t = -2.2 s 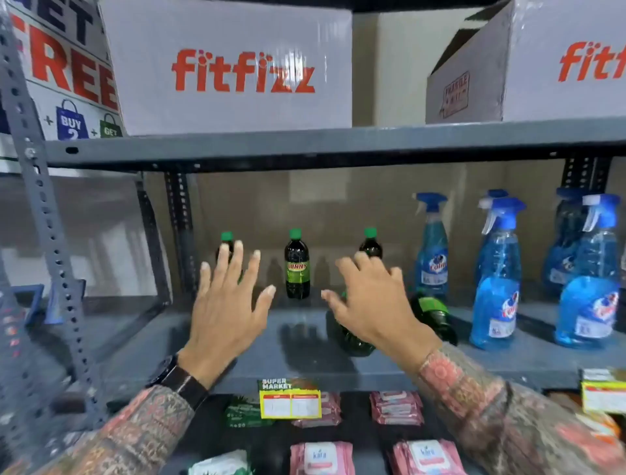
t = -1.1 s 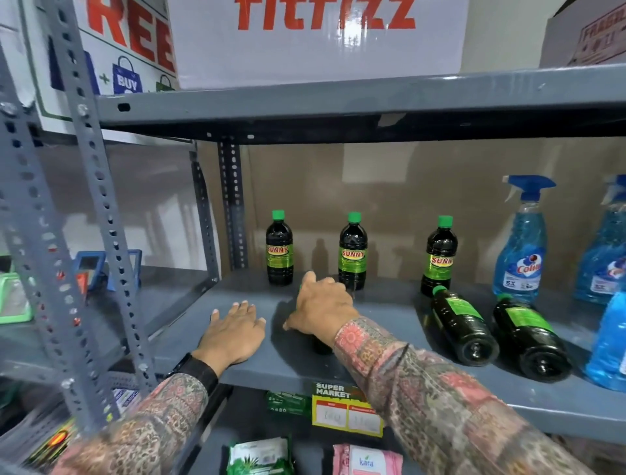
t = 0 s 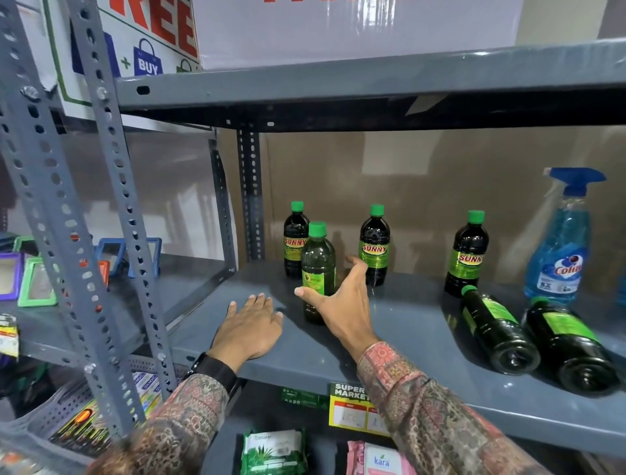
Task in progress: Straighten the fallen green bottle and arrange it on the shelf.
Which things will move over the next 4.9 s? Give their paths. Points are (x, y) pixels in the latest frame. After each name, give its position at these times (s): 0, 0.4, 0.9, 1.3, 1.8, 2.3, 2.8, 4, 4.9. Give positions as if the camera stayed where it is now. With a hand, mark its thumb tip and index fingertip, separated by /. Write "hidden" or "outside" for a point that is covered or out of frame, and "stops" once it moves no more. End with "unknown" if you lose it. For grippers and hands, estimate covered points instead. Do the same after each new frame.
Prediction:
green Sunny bottle: (497, 330) (497, 330) (497, 330) (497, 330) (497, 330) (489, 323) (394, 272) (387, 271) (386, 271)
left hand: (277, 311)/(267, 294) (276, 311)/(267, 294) (276, 311)/(267, 294) (276, 311)/(266, 294) (349, 324)/(343, 307) (367, 337)/(352, 310) stops
right hand: (297, 290)/(344, 257) (299, 294)/(339, 260) (300, 298)/(335, 271) (305, 297)/(319, 272) (358, 300)/(376, 271) (460, 318)/(479, 297) (381, 276)/(418, 244) (373, 294)/(400, 271) (478, 299)/(507, 280)

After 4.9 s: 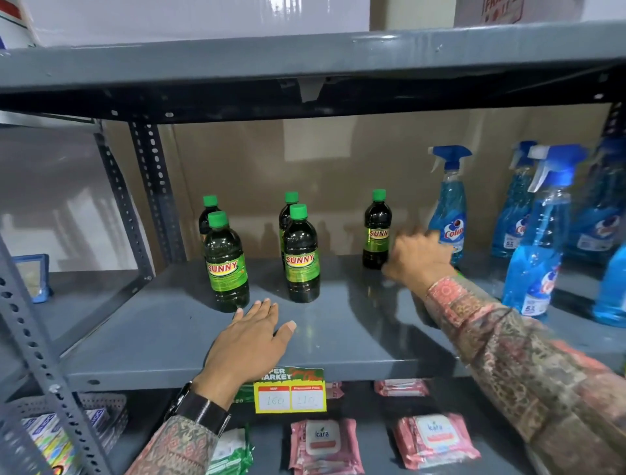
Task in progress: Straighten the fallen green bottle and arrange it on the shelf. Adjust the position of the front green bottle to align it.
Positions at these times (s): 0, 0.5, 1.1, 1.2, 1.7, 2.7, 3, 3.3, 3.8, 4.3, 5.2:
green Sunny bottle: (226, 263) (226, 263) (226, 263) (226, 263) (226, 263) (226, 263) (226, 263) (226, 263) (226, 263) (226, 263) (217, 283)
green Sunny bottle: (428, 304) (407, 295) (368, 251) stops
left hand: (290, 320)/(274, 297) (290, 320)/(274, 297) (290, 320)/(274, 296) (290, 320)/(274, 296) (289, 322)/(272, 297) (290, 320)/(273, 296) (289, 320)/(274, 296) (290, 319)/(274, 296) (201, 287)/(197, 274) (227, 285)/(224, 251) (199, 309)/(183, 279)
right hand: (384, 268)/(406, 248) (378, 284)/(391, 265) (356, 259)/(381, 216) (354, 261)/(383, 221) (353, 271)/(380, 236) (347, 270)/(374, 245) (345, 271)/(375, 240) (347, 272)/(370, 242) (243, 292)/(245, 253) (223, 303)/(240, 264) (254, 333)/(269, 278)

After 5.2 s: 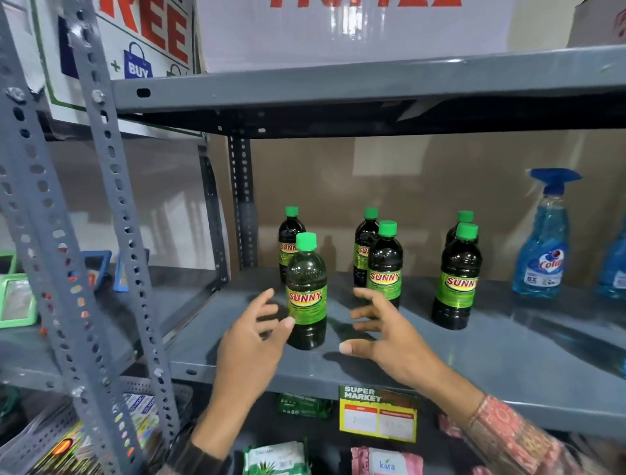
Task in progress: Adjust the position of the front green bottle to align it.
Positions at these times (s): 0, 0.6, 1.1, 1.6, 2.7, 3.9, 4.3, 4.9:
green Sunny bottle: (384, 271) (385, 272) (387, 281) (393, 293) stops
green Sunny bottle: (457, 277) (457, 277) (457, 277) (457, 277) (458, 280) (484, 301) stops
left hand: (290, 317)/(275, 285) (389, 290)/(382, 252) (393, 301)/(388, 265) (395, 318)/(388, 277) (469, 294)/(456, 253) (289, 312)/(285, 289) (292, 305)/(285, 269) (291, 304)/(286, 269)
right hand: (339, 348)/(353, 293) (380, 315)/(396, 267) (387, 323)/(394, 279) (395, 341)/(403, 286) (457, 321)/(457, 279) (367, 354)/(371, 320) (310, 311)/(327, 266) (307, 310)/(319, 271)

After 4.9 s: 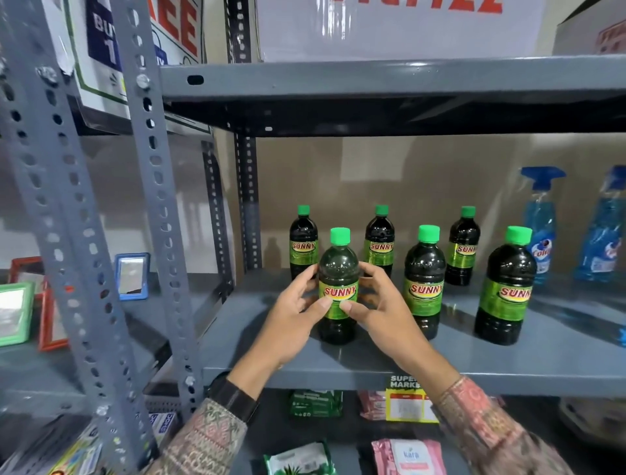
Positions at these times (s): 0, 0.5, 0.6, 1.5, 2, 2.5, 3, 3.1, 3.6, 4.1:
green Sunny bottle: (338, 288) (311, 287) (312, 286) (304, 286) stops
green Sunny bottle: (506, 287) (506, 287) (506, 287) (506, 287) (506, 287) (506, 287) (506, 287) (506, 287) (526, 285) (533, 286)
left hand: (327, 299)/(321, 264) (295, 284)/(293, 261) (282, 272)/(305, 266) (280, 290)/(281, 265) (404, 262)/(428, 265) (391, 264)/(423, 268) (447, 294)/(439, 269) (514, 302)/(510, 278) (512, 273)/(524, 277) (532, 300)/(537, 273)
right hand: (343, 305)/(351, 266) (318, 277)/(331, 254) (326, 264)/(326, 259) (365, 288)/(367, 259) (440, 273)/(432, 259) (433, 272)/(422, 258) (536, 302)/(523, 272) (588, 294)/(591, 269) (545, 273)/(522, 261) (546, 296)/(535, 271)

